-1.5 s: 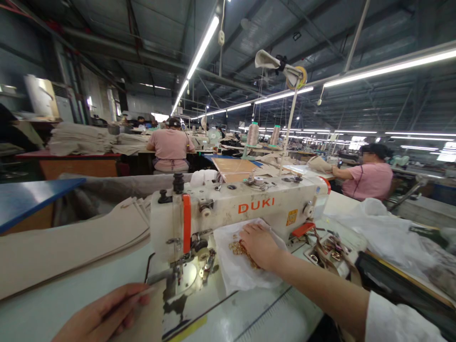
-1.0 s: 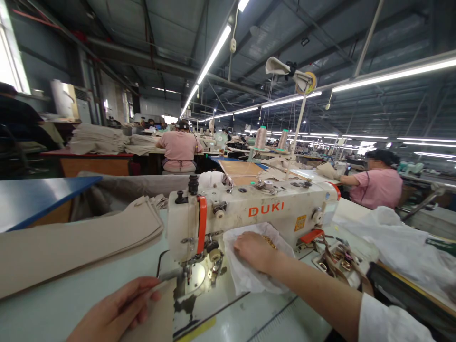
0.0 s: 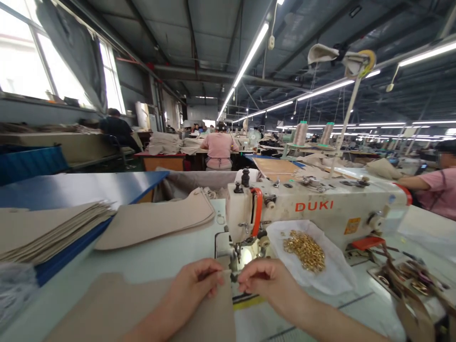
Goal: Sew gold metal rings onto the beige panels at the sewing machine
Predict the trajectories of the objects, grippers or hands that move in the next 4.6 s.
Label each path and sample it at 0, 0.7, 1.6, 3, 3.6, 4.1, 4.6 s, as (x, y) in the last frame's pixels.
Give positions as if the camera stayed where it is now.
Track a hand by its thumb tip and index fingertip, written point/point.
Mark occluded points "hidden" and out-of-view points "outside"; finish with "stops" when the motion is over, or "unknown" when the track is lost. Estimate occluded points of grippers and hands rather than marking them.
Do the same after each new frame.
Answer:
gold metal ring: (238, 279) (231, 273) (230, 270) (226, 280) (227, 277) stops
small beige fabric tab: (226, 274) (228, 277) (226, 273) (223, 284) (226, 278) stops
left hand: (225, 274)/(223, 283) (226, 279)/(227, 290) (227, 275)/(223, 286) (230, 285)/(226, 284) (223, 284)/(217, 283) (228, 278)/(221, 277) (226, 276)/(219, 277)
right hand: (239, 287)/(241, 284) (230, 273)/(232, 266) (231, 271)/(229, 273) (225, 280)/(229, 280) (235, 281)/(235, 285) (233, 280)/(235, 279) (236, 280)/(233, 285)

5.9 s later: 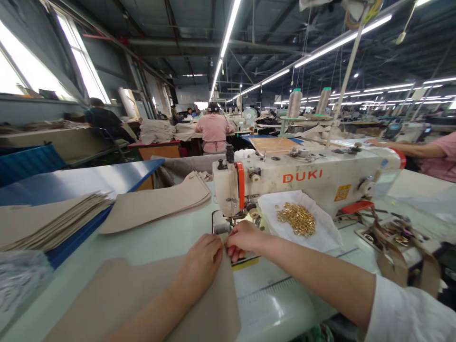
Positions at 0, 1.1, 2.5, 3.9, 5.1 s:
beige panel: (146, 296) (156, 278) (155, 276) (175, 254) (177, 255)
left hand: (220, 246)/(224, 256) (220, 248)/(222, 255) (222, 249)/(229, 251) (231, 231)/(237, 234) (230, 239)/(236, 233)
right hand: (221, 249)/(226, 249) (227, 269)/(228, 269) (227, 264)/(228, 262) (237, 243)/(237, 243) (237, 251)/(237, 251)

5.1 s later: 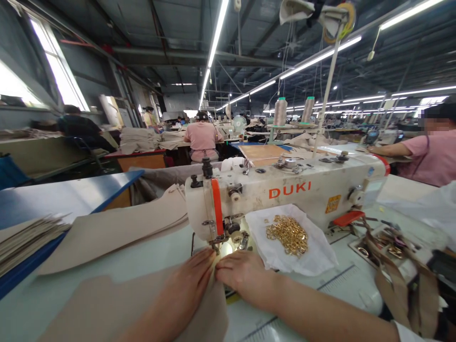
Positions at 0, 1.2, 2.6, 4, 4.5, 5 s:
beige panel: (135, 306) outside (51, 328) (124, 235) stops
beige panel: (11, 233) (11, 233) (11, 233) (11, 233) (11, 233) outside
left hand: (212, 269)/(221, 258) (189, 303)/(204, 283) outside unknown
right hand: (221, 283)/(222, 282) (201, 321)/(205, 319) (208, 314)/(197, 327) (210, 315)/(202, 324) (202, 324)/(202, 321) (204, 302)/(203, 310)

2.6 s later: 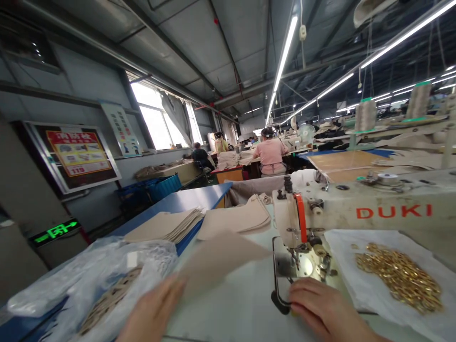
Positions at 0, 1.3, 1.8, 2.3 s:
beige panel: (214, 261) (231, 222) stops
left hand: (177, 267)/(186, 266) (113, 269)/(118, 260) (139, 245)/(142, 247) (172, 226)/(169, 227)
right hand: (295, 303)/(287, 309) (297, 306)/(290, 310) (292, 307)/(289, 307) (291, 291)/(290, 299)

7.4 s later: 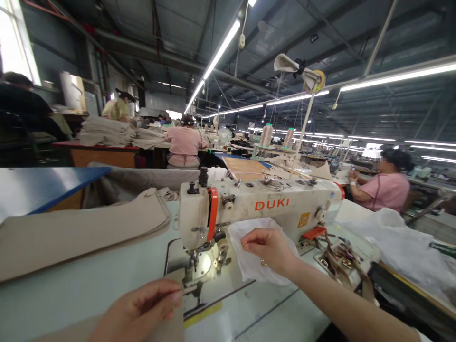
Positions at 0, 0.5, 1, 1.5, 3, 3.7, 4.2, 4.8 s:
gold metal ring: (263, 262) (187, 288) (187, 289) (184, 288) (177, 308) (183, 296) stops
small beige fabric tab: hidden (182, 292) (183, 296) (179, 290) (179, 310) (182, 298) stops
right hand: (240, 246)/(239, 247) (185, 290)/(187, 284) (188, 290)/(186, 286) (183, 289)/(185, 286) (182, 309)/(182, 314) (184, 300)/(187, 303) (183, 297)/(185, 300) (186, 296)/(180, 304)

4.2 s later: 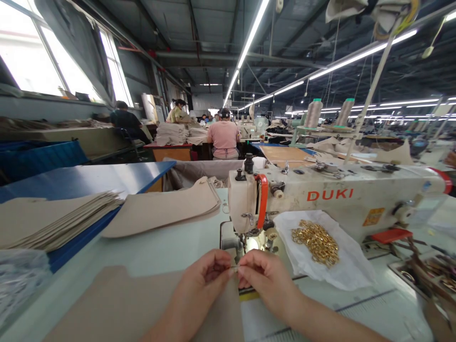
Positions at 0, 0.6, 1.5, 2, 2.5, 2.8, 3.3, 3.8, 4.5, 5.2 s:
beige panel: (146, 304) (146, 304) (139, 314) (140, 319) (143, 316) (143, 315) (141, 314) (147, 303) (153, 297) (150, 305)
gold metal ring: (236, 269) (235, 269) (224, 267) (230, 264) (233, 264) (232, 264) (238, 264) hidden hidden hidden
left hand: (235, 272)/(232, 267) (235, 269)/(238, 276) (213, 269)/(223, 268) (227, 269)/(230, 279) (224, 269)/(230, 276) (226, 268)/(232, 276) (226, 267)/(231, 277) (227, 267)/(233, 277) (231, 266)/(235, 277) (230, 270)/(237, 275)
right hand: (236, 271)/(238, 273) (238, 271)/(234, 276) (235, 270)/(235, 275) (234, 268)/(235, 272) (234, 267)/(237, 271) (234, 268)/(237, 271) (240, 263)/(239, 272) (240, 312)/(241, 304) (234, 309)/(235, 311) (237, 295)/(237, 292)

